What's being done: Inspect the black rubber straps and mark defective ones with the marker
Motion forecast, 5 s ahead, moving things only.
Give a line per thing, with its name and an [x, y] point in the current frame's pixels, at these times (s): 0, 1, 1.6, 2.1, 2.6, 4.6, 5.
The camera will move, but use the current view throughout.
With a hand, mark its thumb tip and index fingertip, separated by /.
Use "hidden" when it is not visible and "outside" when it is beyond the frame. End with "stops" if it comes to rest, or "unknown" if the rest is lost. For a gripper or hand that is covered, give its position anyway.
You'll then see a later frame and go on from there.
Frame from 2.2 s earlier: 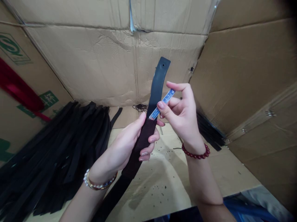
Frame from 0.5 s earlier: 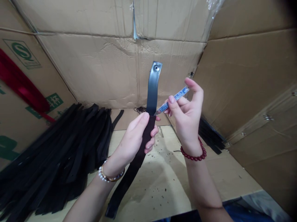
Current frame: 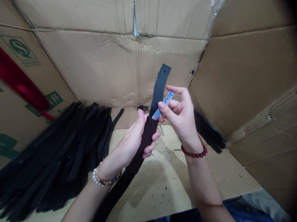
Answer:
curved black strap with cord-wrapped grip: [145, 141] [143, 141] [140, 137] [144, 138] [142, 134] hidden hidden
small blue-wrapped blade: [163, 105] [160, 107] [188, 95] hidden hidden [151, 136] [151, 136]
curved black strap: hidden hidden hidden hidden hidden [48, 110] [114, 128]
long thin dark cord: [178, 150] [178, 150] [178, 150] [178, 150] [178, 150] [178, 150] [169, 158]
left hand: [145, 108]/[163, 121] [149, 111]/[160, 121] [150, 110]/[157, 118] [142, 107]/[161, 120] [149, 110]/[155, 117] [61, 106]/[44, 100] [110, 94]/[120, 96]
right hand: [157, 103]/[166, 90] [153, 106]/[164, 94] [189, 88]/[199, 85] unknown

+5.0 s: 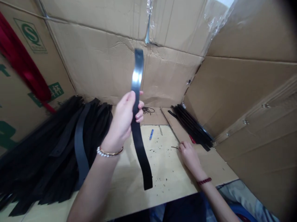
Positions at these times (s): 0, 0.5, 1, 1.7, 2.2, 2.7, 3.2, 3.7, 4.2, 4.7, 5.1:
curved black strap: [135, 120] [143, 119] [147, 112] [160, 111] [156, 104] [159, 108] [158, 109] [158, 108] [163, 109] [155, 106] [157, 105]
long thin dark cord: [177, 148] [199, 152] [184, 156] [192, 148] [201, 141] [193, 148] [198, 150] [203, 147] [207, 150] [191, 158] [182, 118]
left hand: [137, 92]/[143, 94] [150, 99]/[154, 97] [141, 97]/[148, 97] [166, 108]/[169, 113] [158, 96]/[159, 102] [166, 107]/[166, 110] [165, 105]/[163, 109] [164, 105]/[162, 107] [164, 104]/[165, 105] [162, 103]/[159, 103] [163, 102]/[158, 101]
right hand: [180, 149]/[178, 149] [188, 101]/[186, 103] [150, 115]/[148, 111] [162, 115]/[161, 113] [176, 110]/[175, 100] [167, 113]/[167, 114] [166, 116]/[165, 116] [170, 117]/[168, 117] [170, 117]/[169, 119] [155, 125]/[153, 127] [169, 117]/[168, 117]

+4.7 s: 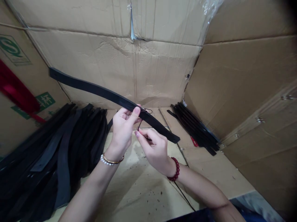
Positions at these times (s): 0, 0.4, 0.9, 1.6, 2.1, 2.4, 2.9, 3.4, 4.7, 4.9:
curved black strap: [135, 110] [136, 111] [136, 112] [142, 118] [143, 119] [145, 120] [139, 117] [140, 119] [146, 117] [148, 121]
long thin dark cord: [174, 182] [162, 126] [169, 166] [176, 177] [178, 182] [180, 185] [181, 169] [186, 180] [156, 122] [195, 172]
left hand: [143, 107]/[141, 106] [140, 106]/[138, 104] [140, 107]/[142, 108] [151, 113]/[148, 117] [153, 115]/[149, 118] [155, 118]/[150, 118] [144, 112]/[144, 111] [144, 112]/[141, 110] [154, 117]/[148, 112] [158, 122]/[151, 114]
right hand: [138, 134]/[136, 136] [152, 124]/[153, 122] [163, 117]/[164, 122] [149, 123]/[149, 126] [148, 124]/[149, 127] [149, 124]/[151, 127] [152, 123]/[149, 125] [152, 125]/[148, 129] [158, 126]/[158, 122] [160, 124]/[159, 124]

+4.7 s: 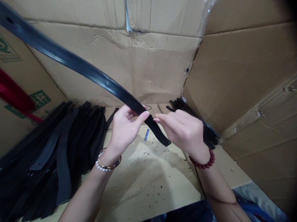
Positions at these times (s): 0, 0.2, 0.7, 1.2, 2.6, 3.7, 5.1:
curved black strap: [144, 113] [146, 117] [146, 118] [147, 119] [145, 121] [156, 120] [152, 124]
long thin dark cord: [154, 118] [194, 166] [186, 158] [170, 165] [178, 154] [191, 165] [184, 160]
left hand: [152, 113]/[146, 108] [156, 118]/[149, 110] [155, 120]/[151, 113] [150, 114]/[147, 112] [151, 121]/[148, 117] [153, 110]/[167, 122] [149, 106]/[166, 118]
right hand: [156, 122]/[156, 118] [158, 120]/[158, 120] [156, 120]/[156, 123] [147, 126]/[146, 127] [149, 124]/[148, 127] [155, 118]/[164, 121] [154, 119]/[158, 116]

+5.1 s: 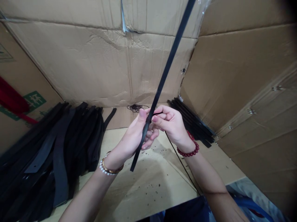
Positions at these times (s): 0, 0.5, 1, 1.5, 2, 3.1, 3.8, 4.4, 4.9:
curved black strap: [148, 123] [148, 122] [150, 121] [154, 122] [145, 119] [145, 118] [149, 122] [146, 124] [147, 124]
long thin dark cord: [179, 158] [190, 162] [193, 168] [193, 169] [186, 167] [186, 166] [180, 158] [178, 160] [178, 160]
left hand: [145, 106]/[162, 117] [152, 113]/[153, 123] [155, 114]/[156, 122] [161, 117]/[161, 125] [148, 110]/[150, 120] [149, 111]/[149, 119] [151, 113]/[156, 129] [151, 114]/[152, 140] [145, 111]/[148, 146]
right hand: [149, 118]/[154, 116] [155, 117]/[158, 120] [157, 113]/[161, 118] [161, 113]/[160, 116] [148, 120]/[153, 117] [153, 115]/[155, 113] [153, 125]/[147, 116] [151, 128]/[143, 121] [151, 126]/[143, 119]

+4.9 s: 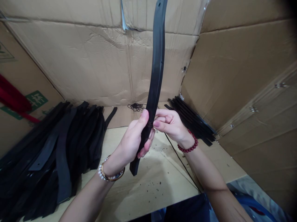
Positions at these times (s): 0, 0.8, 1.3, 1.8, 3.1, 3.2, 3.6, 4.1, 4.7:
curved black strap: [148, 122] [146, 122] [150, 112] [148, 118] [151, 116] [153, 116] [153, 116] [151, 118] [149, 114]
long thin dark cord: [179, 158] [181, 158] [187, 162] [188, 163] [189, 161] [190, 161] [188, 159] [185, 157] [185, 158]
left hand: [146, 109]/[149, 144] [140, 103]/[148, 136] [153, 111]/[154, 117] [145, 112]/[152, 125] [155, 117]/[159, 119] [156, 116]/[158, 119] [155, 114]/[157, 122] [159, 120]/[151, 135] [154, 110]/[152, 119]
right hand: [152, 124]/[144, 117] [149, 123]/[146, 121] [154, 112]/[154, 104] [154, 117]/[156, 121] [157, 109]/[157, 111] [159, 109]/[160, 114] [158, 108]/[161, 114] [152, 112]/[153, 112] [154, 109]/[159, 114]

